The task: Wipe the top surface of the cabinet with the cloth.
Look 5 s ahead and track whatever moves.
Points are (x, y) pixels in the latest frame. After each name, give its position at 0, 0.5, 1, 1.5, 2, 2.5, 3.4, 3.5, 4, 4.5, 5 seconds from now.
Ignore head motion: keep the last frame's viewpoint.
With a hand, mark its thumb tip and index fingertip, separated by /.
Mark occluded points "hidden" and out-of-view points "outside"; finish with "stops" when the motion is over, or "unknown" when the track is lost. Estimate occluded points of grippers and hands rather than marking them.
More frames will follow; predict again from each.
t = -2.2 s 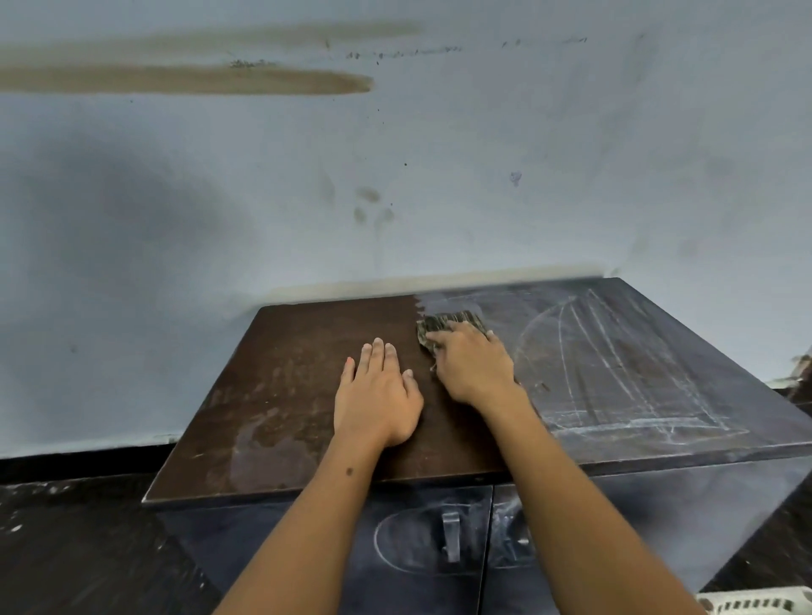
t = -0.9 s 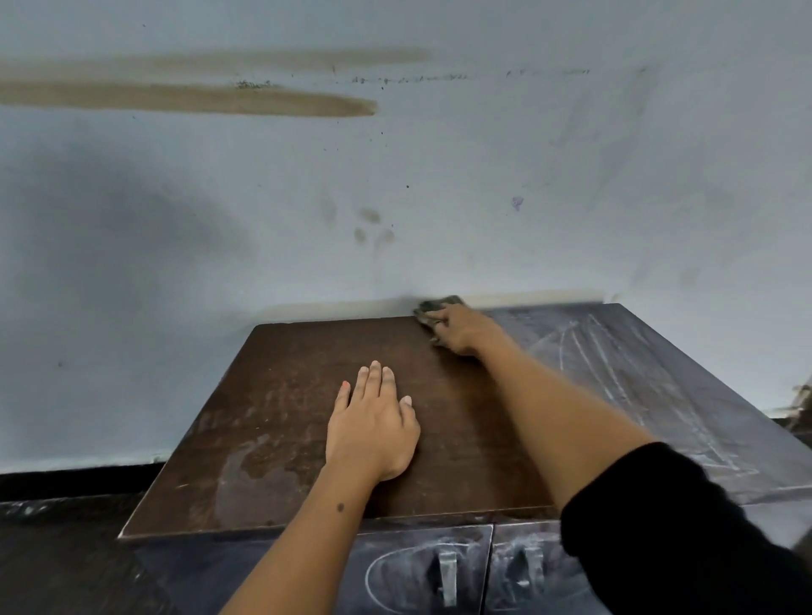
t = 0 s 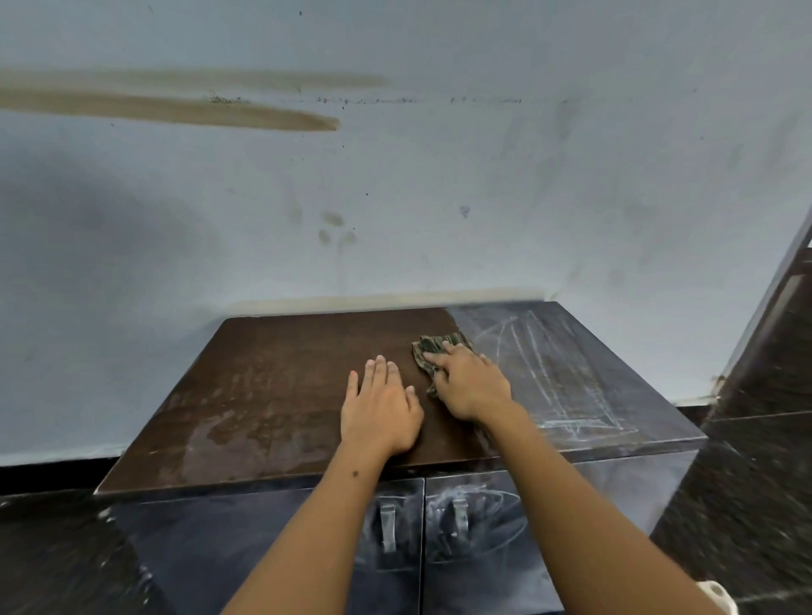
striped olive-green cloth: (438, 350) (451, 362) (451, 374) (462, 386) (469, 397) (535, 395) (491, 343) (492, 344) (484, 341) (486, 366) (490, 371)
left hand: (411, 380)/(391, 351) (408, 382)/(389, 356) (407, 382)/(388, 356) (406, 382)/(388, 356) (408, 383)/(390, 357) (435, 368)/(412, 342) (448, 369)/(428, 346) stops
right hand: (435, 366)/(424, 346) (447, 378)/(437, 357) (448, 390)/(436, 370) (457, 404)/(444, 382) (453, 416)/(440, 394) (532, 414)/(516, 392) (484, 356)/(474, 345) (484, 358)/(475, 345) (481, 354)/(468, 343) (476, 380)/(461, 366) (479, 385)/(468, 367)

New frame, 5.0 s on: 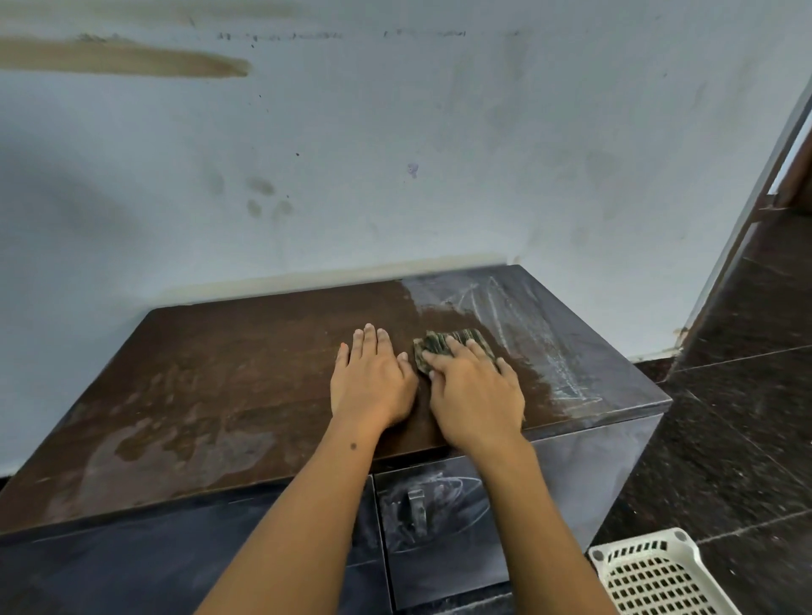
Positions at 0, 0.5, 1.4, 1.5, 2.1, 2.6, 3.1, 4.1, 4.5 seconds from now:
striped olive-green cloth: (445, 347) (431, 321) (420, 296) (420, 285) (421, 271) (457, 292) (498, 345) (487, 342) (480, 331)
left hand: (399, 348)/(379, 323) (401, 350)/(380, 322) (401, 347)/(379, 320) (400, 348)/(378, 320) (401, 348)/(381, 320) (402, 348)/(382, 321) (456, 354)/(431, 323) stops
right hand: (433, 364)/(423, 345) (419, 338)/(412, 323) (413, 307)/(406, 294) (412, 296)/(406, 282) (415, 280)/(407, 273) (455, 305)/(443, 292) (494, 361)/(473, 338) (485, 361)/(467, 337) (480, 347)/(462, 327)

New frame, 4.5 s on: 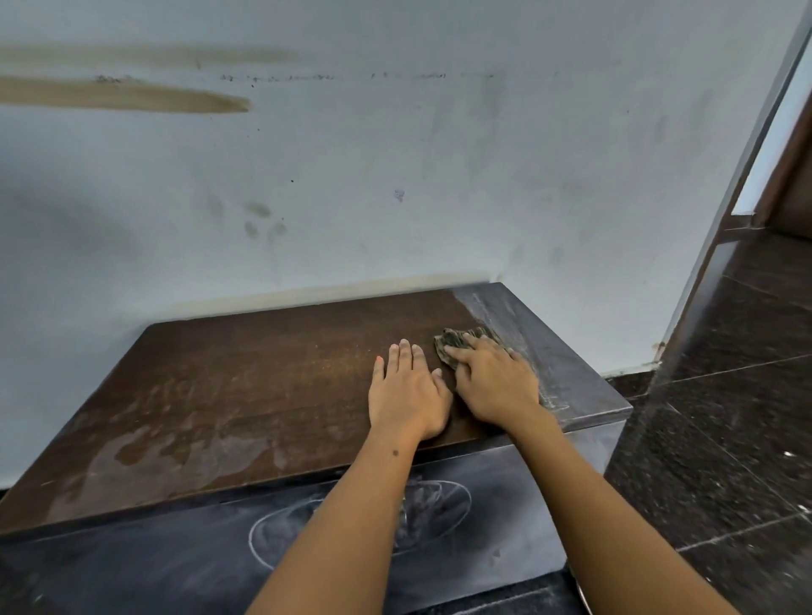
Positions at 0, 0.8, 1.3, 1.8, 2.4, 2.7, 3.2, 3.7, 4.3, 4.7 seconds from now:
striped olive-green cloth: (459, 344) (484, 386) (484, 376) (529, 364) (556, 371) (520, 369) (504, 326) (488, 309) (469, 298) (422, 287)
left hand: (435, 365)/(414, 339) (434, 365)/(414, 337) (435, 365)/(415, 338) (434, 366)/(415, 339) (442, 359)/(419, 331) (461, 345)/(439, 319) (454, 349)/(428, 319) (456, 352)/(435, 325) (456, 350)/(435, 321) (458, 360)/(436, 321)
right hand: (458, 358)/(444, 341) (486, 414)/(464, 388) (483, 400)/(465, 375) (509, 377)/(497, 356) (531, 381)/(520, 360) (516, 383)/(498, 358) (500, 338)/(486, 323) (484, 320)/(472, 307) (471, 307)/(457, 297) (416, 300)/(405, 290)

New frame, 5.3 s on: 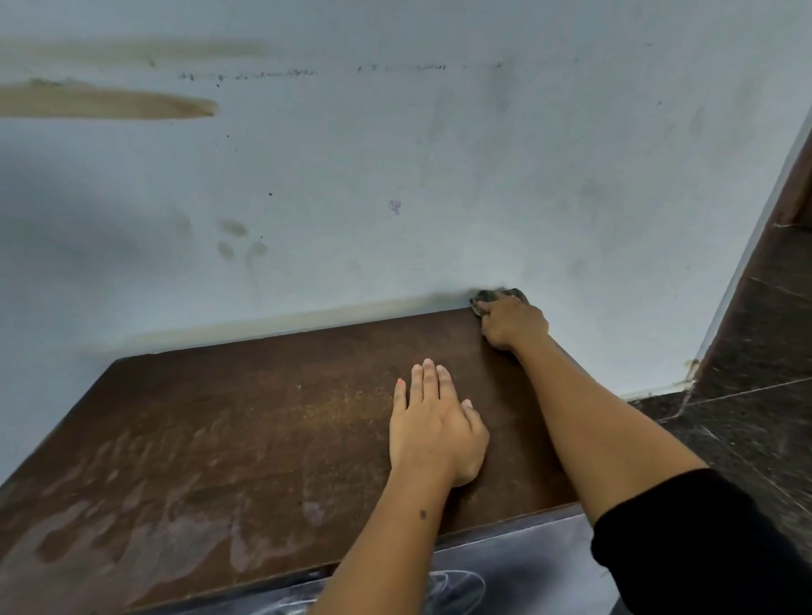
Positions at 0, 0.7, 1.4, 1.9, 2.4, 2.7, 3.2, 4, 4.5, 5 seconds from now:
striped olive-green cloth: (495, 301) (488, 300) (525, 325) (524, 321) (568, 367) (534, 335) (626, 423) (335, 464) (189, 476) (81, 444)
left hand: (464, 393)/(439, 356) (466, 393)/(441, 357) (467, 391)/(442, 354) (466, 393)/(441, 357) (468, 392)/(443, 356) (464, 393)/(440, 358) (464, 428)/(439, 388) (35, 557)/(58, 514) outside outside
right hand: (490, 313)/(483, 300) (483, 310)/(472, 299) (518, 335)/(508, 319) (519, 333)/(507, 317) (562, 383)/(545, 360) (529, 352)/(514, 331) (613, 449)/(596, 408) (301, 501)/(296, 468) (126, 522)/(172, 457) (34, 475)/(55, 436)

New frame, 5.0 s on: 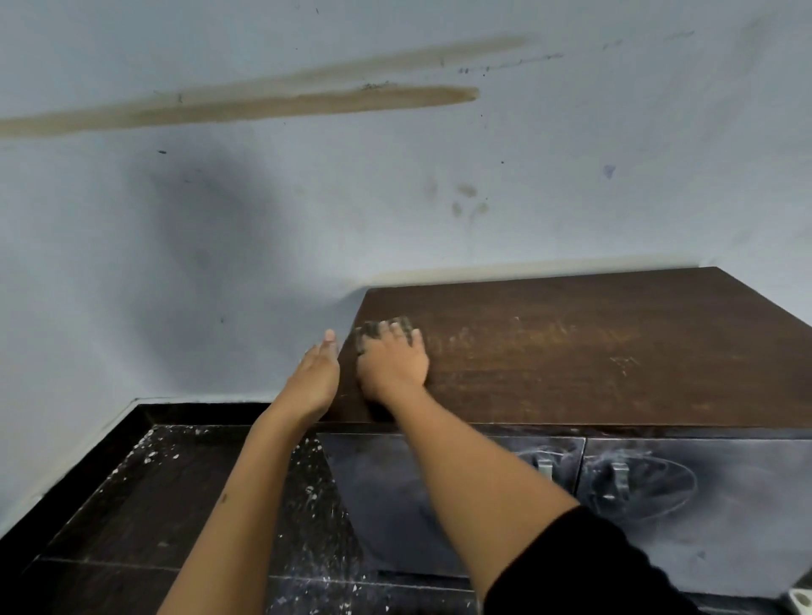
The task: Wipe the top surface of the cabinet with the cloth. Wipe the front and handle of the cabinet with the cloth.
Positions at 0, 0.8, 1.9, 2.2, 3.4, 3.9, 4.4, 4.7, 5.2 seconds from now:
striped olive-green cloth: (383, 334) (645, 334) (800, 337) (686, 319) (701, 358) (710, 377) (719, 398) outside (547, 429)
left hand: (332, 329)/(327, 334) (343, 336)/(339, 343) (466, 366)/(442, 360) (482, 351)/(457, 336) (452, 356)/(438, 346) (378, 355)/(367, 344) (468, 371)/(450, 361) (443, 411)/(418, 384) (443, 426)/(416, 385)
right hand: (366, 346)/(365, 327) (618, 346)/(617, 330) (782, 354)/(777, 345) (667, 331)/(658, 322) (676, 372)/(663, 350) (330, 421)/(320, 366) (736, 471)/(693, 400) outside (544, 473)/(531, 438)

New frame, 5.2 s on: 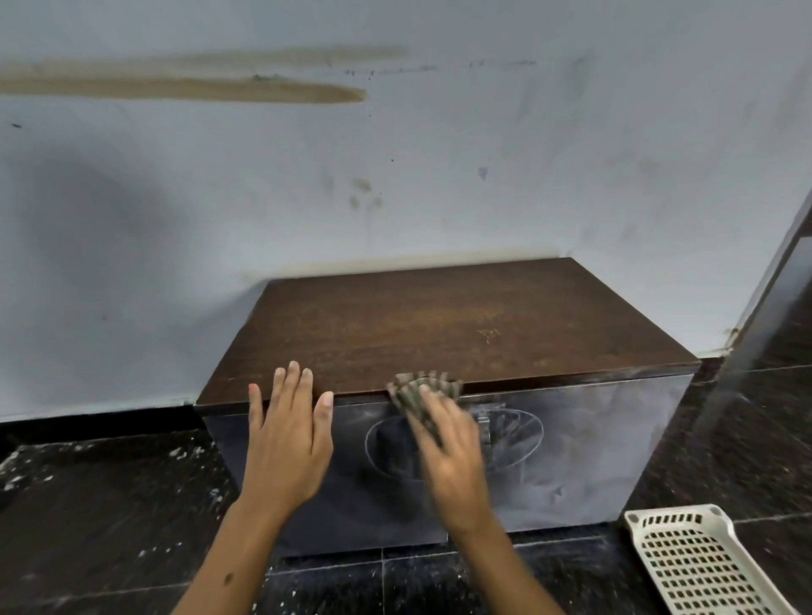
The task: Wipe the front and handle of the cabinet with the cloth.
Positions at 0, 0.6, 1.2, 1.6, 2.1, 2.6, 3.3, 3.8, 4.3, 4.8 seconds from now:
striped olive-green cloth: (422, 392) (486, 383) (536, 378) (707, 377) (591, 367) (543, 379) (357, 401) (331, 401) (207, 420) (407, 399)
left hand: (323, 393)/(305, 362) (432, 415)/(409, 363) (433, 414)/(404, 379) (434, 413)/(403, 380) (433, 414)/(406, 375) (418, 414)/(398, 370) (252, 416)/(227, 386) (164, 406)/(198, 398) (122, 435)/(193, 409) (296, 415)/(275, 378)
right hand: (419, 430)/(409, 402) (475, 420)/(469, 389) (522, 416)/(519, 386) (665, 403)/(679, 381) (585, 405)/(591, 374) (530, 414)/(541, 381) (349, 447)/(344, 415) (325, 438)/(321, 416) (191, 488)/(178, 448) (411, 434)/(403, 414)

